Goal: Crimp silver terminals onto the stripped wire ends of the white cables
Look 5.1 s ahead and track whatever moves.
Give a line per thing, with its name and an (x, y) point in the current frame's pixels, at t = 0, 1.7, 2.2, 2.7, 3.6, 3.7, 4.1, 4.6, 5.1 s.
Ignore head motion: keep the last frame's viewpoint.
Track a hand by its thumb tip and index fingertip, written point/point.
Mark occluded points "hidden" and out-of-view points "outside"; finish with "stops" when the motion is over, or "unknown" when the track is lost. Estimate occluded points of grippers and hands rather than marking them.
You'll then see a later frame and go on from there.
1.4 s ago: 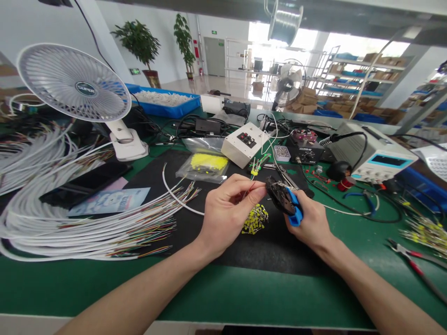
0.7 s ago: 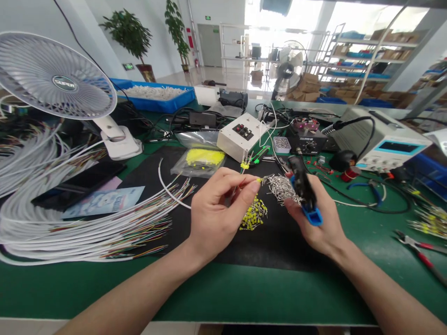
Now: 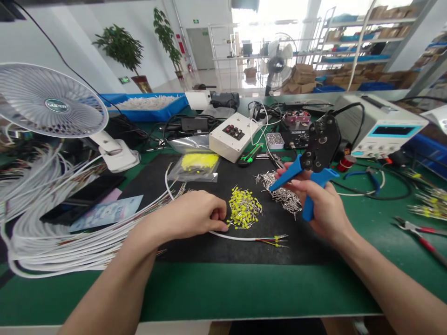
blue-handled crimping tool: (313, 166) (302, 170) (297, 173) (285, 192) (269, 215) (269, 215) (267, 215) stops
right hand: (294, 181)/(289, 166) (295, 209)/(277, 173) (283, 200)/(273, 182) (284, 222)/(265, 202) (290, 270)/(239, 240) (291, 268)/(239, 239) (288, 267)/(241, 241) (288, 268)/(240, 243) (289, 270)/(239, 246)

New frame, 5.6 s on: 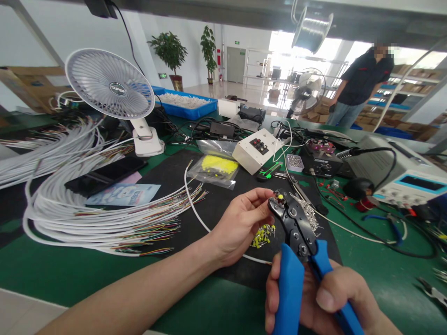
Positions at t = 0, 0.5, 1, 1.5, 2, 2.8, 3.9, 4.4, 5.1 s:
blue-handled crimping tool: (302, 246) (300, 246) (301, 249) (301, 250) (311, 220) (304, 224) (299, 229) (296, 231) (296, 225)
left hand: (277, 201)/(276, 198) (278, 201)/(275, 197) (280, 205)/(276, 198) (279, 207)/(276, 199) (276, 194)/(277, 190) (274, 203)/(279, 203) (270, 206)/(274, 211) (270, 207)/(275, 211) (267, 200)/(271, 209)
right hand: (329, 308)/(274, 274) (321, 300)/(273, 276) (324, 311)/(275, 286) (316, 304)/(274, 286) (331, 239)/(321, 208) (327, 234)/(317, 209) (323, 240)/(311, 210) (319, 236)/(309, 216) (322, 244)/(306, 212)

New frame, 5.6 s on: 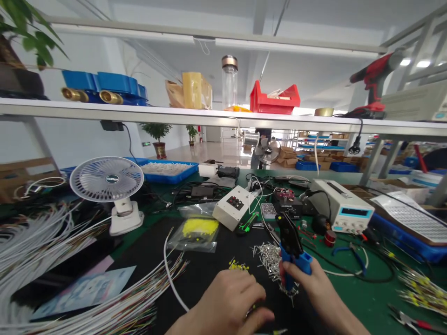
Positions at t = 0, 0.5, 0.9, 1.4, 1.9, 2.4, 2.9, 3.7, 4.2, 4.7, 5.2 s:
blue-handled crimping tool: (293, 251) (291, 251) (298, 244) (280, 260) (268, 277) (268, 279) (273, 271) (277, 271) stops
white cable with yellow terminals: (183, 304) (194, 308) (197, 289) (187, 288) (175, 284) (177, 285) (180, 287) (183, 283) (182, 283) (179, 286) (178, 290)
left hand: (269, 315)/(262, 302) outside (261, 273)/(261, 273) (244, 251)/(246, 251) (235, 253)/(237, 247) (236, 253)/(238, 248) (240, 256)/(243, 251) (243, 261)/(246, 256) (244, 263)/(247, 258) stops
right hand: (285, 259)/(286, 265) (287, 252)/(284, 264) (290, 251)/(293, 262) (273, 278)/(278, 285) (262, 301)/(261, 303) (262, 302)/(262, 308) (281, 292)/(278, 257) (291, 286)/(276, 250) (290, 285)/(278, 255) (285, 286)/(276, 260) (282, 281)/(278, 270)

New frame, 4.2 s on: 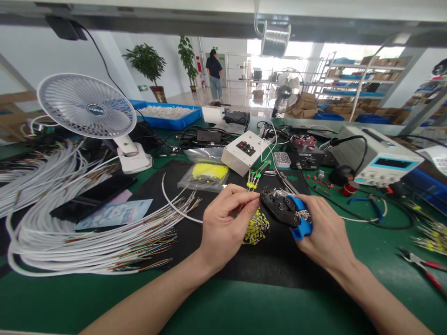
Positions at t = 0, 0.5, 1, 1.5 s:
right hand: (302, 226)/(294, 199) (297, 226)/(291, 204) (293, 222)/(291, 213) (295, 223)/(290, 197)

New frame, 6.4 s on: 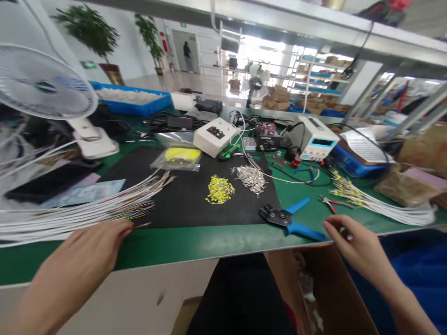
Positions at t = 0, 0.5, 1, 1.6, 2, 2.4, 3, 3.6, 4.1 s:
red-handled wire cutters: (334, 204) (332, 205) (401, 245) (397, 297) (396, 295) (394, 297) (390, 300) (395, 305) (392, 308)
white cable with bare wire ends: hidden (113, 261) (213, 273) (285, 294) (292, 292) (289, 293) (285, 293) (285, 291) (283, 290)
right hand: (326, 228)/(326, 225) (329, 211)/(336, 213) (417, 254)/(395, 247) (392, 306)/(370, 293) (393, 307)/(370, 290) (391, 311)/(370, 296) (385, 314)/(370, 308) (387, 316)/(370, 307) (381, 319)/(366, 309)

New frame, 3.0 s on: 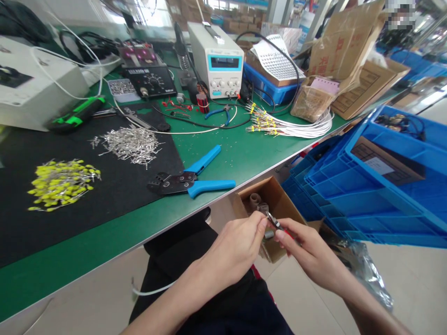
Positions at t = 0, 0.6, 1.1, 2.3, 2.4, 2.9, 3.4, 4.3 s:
red-handled wire cutters: (278, 226) (279, 231) (275, 236) (276, 239) (276, 236) (281, 233) (284, 234) (284, 237)
white cable with bare wire ends: (159, 290) (157, 289) (152, 291) (153, 287) (152, 286) hidden hidden (161, 277)
left hand: (267, 221)/(265, 234) (266, 223)/(263, 240) (263, 226)/(264, 243) (261, 227)/(261, 248) (263, 226)/(262, 244) (268, 224)/(270, 242) stops
right hand: (279, 236)/(272, 233) (279, 238)/(271, 233) (274, 243)/(266, 239) (271, 247)/(268, 249) (272, 244)/(270, 250) (278, 242)/(280, 252) (279, 241)/(273, 243) (279, 247)/(275, 247)

